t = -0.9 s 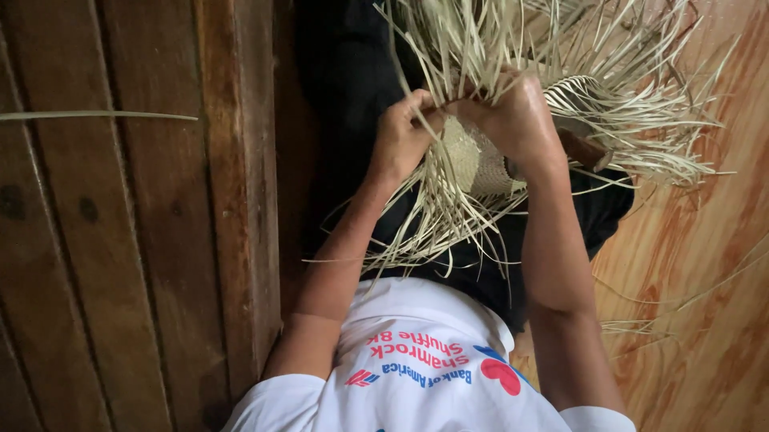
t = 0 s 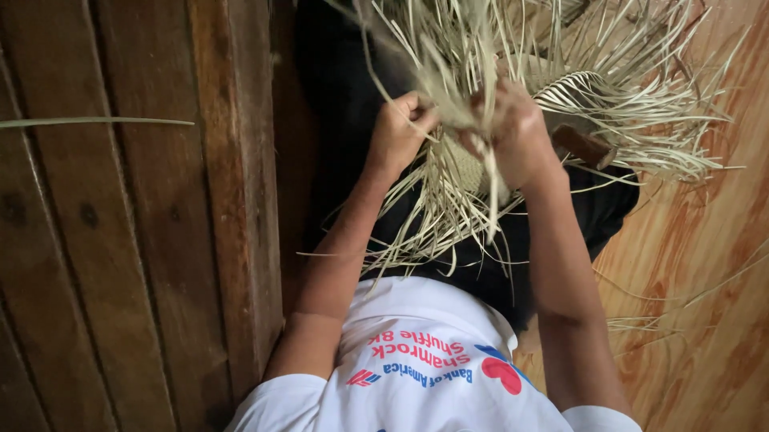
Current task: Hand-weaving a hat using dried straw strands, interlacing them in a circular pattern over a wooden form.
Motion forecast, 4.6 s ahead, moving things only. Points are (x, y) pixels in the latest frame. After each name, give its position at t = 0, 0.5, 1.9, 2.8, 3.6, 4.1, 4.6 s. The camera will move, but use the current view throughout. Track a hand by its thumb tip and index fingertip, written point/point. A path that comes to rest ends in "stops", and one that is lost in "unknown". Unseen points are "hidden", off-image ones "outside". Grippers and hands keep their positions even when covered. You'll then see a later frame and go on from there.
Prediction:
left hand: (443, 115)/(443, 115) (429, 111)/(451, 111) (455, 121)/(460, 111) (449, 115)/(446, 109) (458, 111)/(443, 124) (456, 117)/(457, 109) (458, 115)/(455, 99)
right hand: (457, 123)/(460, 117) (469, 105)/(484, 93) (484, 97)/(486, 93) (471, 113)/(466, 115) (470, 133)/(479, 145) (477, 75)/(488, 75) (473, 99)/(478, 91)

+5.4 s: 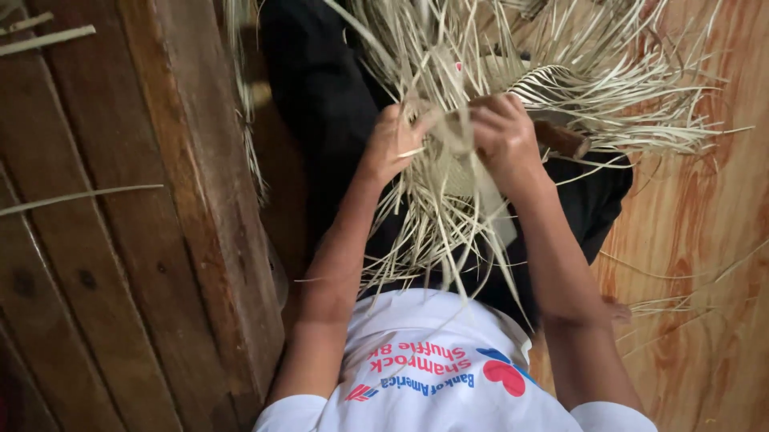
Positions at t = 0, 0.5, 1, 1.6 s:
left hand: (433, 123)/(419, 119) (438, 122)/(435, 108) (435, 119)/(438, 113) (449, 120)/(447, 104)
right hand: (472, 125)/(467, 138) (449, 93)/(468, 78) (471, 144)/(455, 133) (461, 90)/(467, 79)

